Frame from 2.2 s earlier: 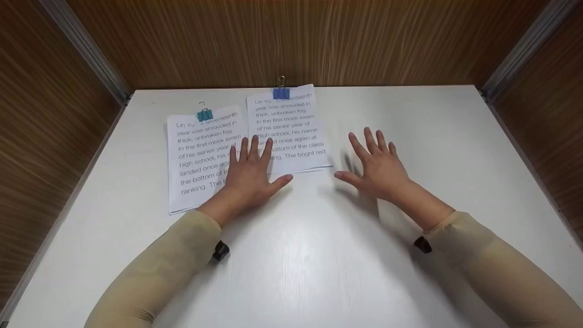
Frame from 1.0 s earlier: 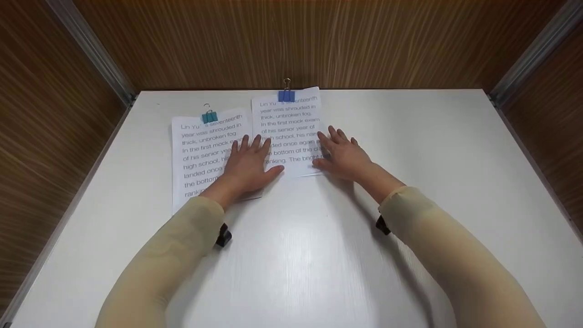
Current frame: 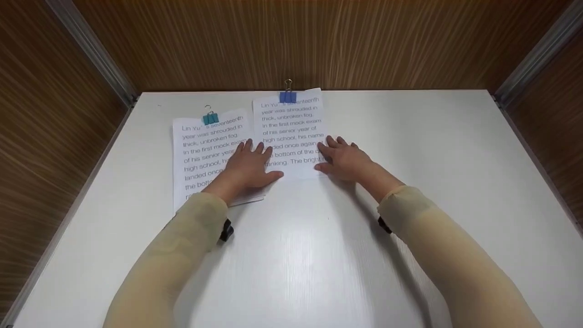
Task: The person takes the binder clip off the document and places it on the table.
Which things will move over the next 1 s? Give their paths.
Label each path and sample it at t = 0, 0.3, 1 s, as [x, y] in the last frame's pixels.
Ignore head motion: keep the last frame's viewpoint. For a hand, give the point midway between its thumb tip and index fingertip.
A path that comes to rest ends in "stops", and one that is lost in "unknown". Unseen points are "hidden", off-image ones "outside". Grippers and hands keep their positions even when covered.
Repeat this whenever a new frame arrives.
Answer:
stack of printed white pages: [291, 134] [290, 135] [301, 142]
blue binder clip: [288, 97] [287, 98] [299, 104]
left hand: [282, 158] [282, 159] [291, 166]
right hand: [322, 153] [322, 153] [333, 163]

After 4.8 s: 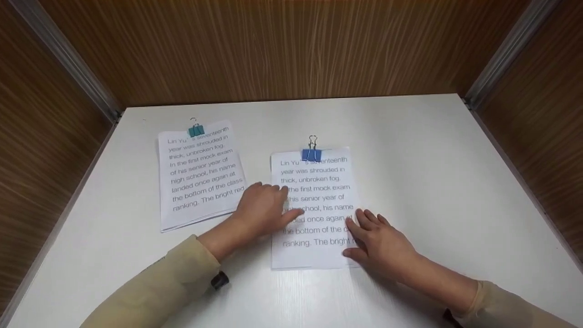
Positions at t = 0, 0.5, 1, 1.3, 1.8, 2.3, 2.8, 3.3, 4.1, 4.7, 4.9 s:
blue binder clip: [312, 155] [312, 155] [312, 155] [312, 155] [312, 153] [312, 154] [311, 154] [312, 153] [317, 147] [319, 144] [320, 143]
left hand: [297, 203] [292, 153] [293, 152] [293, 154] [296, 155] [294, 142] [293, 151] [295, 155] [298, 147] stops
right hand: [351, 234] [351, 234] [351, 234] [351, 234] [351, 234] [351, 234] [351, 234] [351, 234] [351, 234] [360, 211] [368, 183]

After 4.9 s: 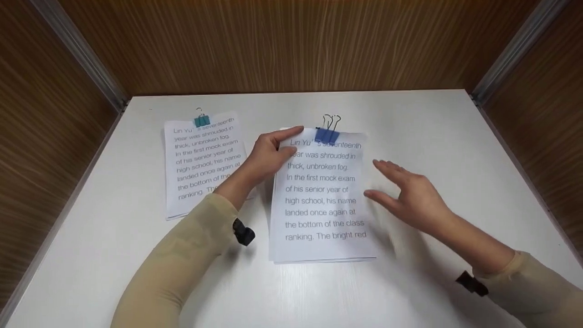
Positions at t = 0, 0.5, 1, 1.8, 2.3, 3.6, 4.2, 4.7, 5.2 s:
blue binder clip: [327, 135] [329, 136] [331, 135] [337, 137] [337, 137] [380, 117] [413, 134] [415, 155] [415, 159]
right hand: [374, 176] [374, 114] [358, 104] [347, 116] [346, 117] [393, 100] [425, 119] [426, 137] [427, 141]

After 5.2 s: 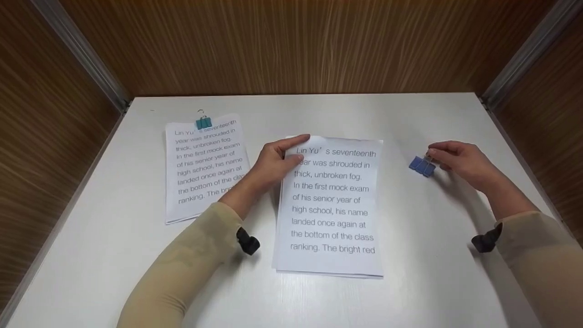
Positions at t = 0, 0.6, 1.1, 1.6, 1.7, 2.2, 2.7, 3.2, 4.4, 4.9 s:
stack of printed white pages: [332, 204] [332, 205] [332, 202] [330, 201] [330, 202] [331, 204] [331, 204] [331, 204] [346, 183] [352, 173]
left hand: [312, 144] [312, 144] [311, 144] [311, 147] [311, 148] [312, 159] [316, 206] [311, 223] [329, 199] [336, 188]
right hand: [434, 147] [435, 148] [440, 144] [438, 142] [432, 145] [394, 167] [368, 206] [364, 229] [378, 208] [384, 196]

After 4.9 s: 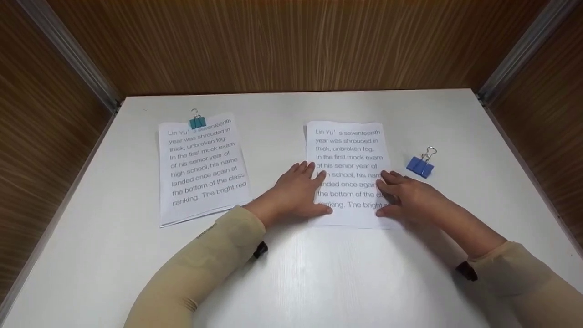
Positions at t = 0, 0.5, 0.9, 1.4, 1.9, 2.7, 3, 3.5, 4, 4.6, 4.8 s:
stack of printed white pages: [349, 171] [353, 165] [355, 161] stops
printed document with teal binder clip: [203, 166] [203, 166] [203, 166] [203, 166] [203, 166] [203, 166] [203, 166] [203, 166] [203, 164] [220, 167] [228, 169]
left hand: [333, 188] [336, 180] [339, 175] [338, 175] [322, 169] [222, 173] [204, 180] [189, 184] unknown
right hand: [382, 195] [383, 188] [382, 183] [384, 183] [384, 180] [314, 161] [276, 164] [246, 173] [241, 184] [257, 191] [265, 193]

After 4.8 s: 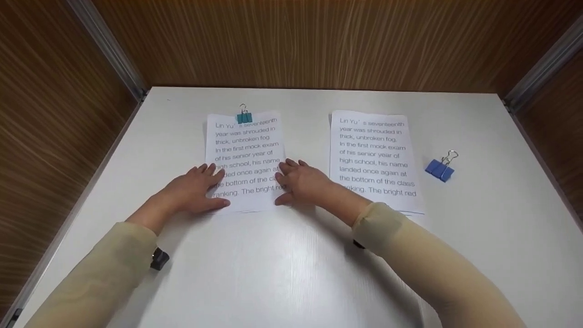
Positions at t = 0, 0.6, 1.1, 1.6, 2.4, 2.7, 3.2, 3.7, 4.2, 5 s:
printed document with teal binder clip: [246, 160] [263, 169] [272, 176] [280, 184] stops
left hand: [232, 184] [248, 192] [256, 200] [263, 209] [260, 159] [259, 142] [258, 138] [264, 139] stops
right hand: [281, 186] [299, 197] [308, 208] [315, 218] [319, 221] unknown

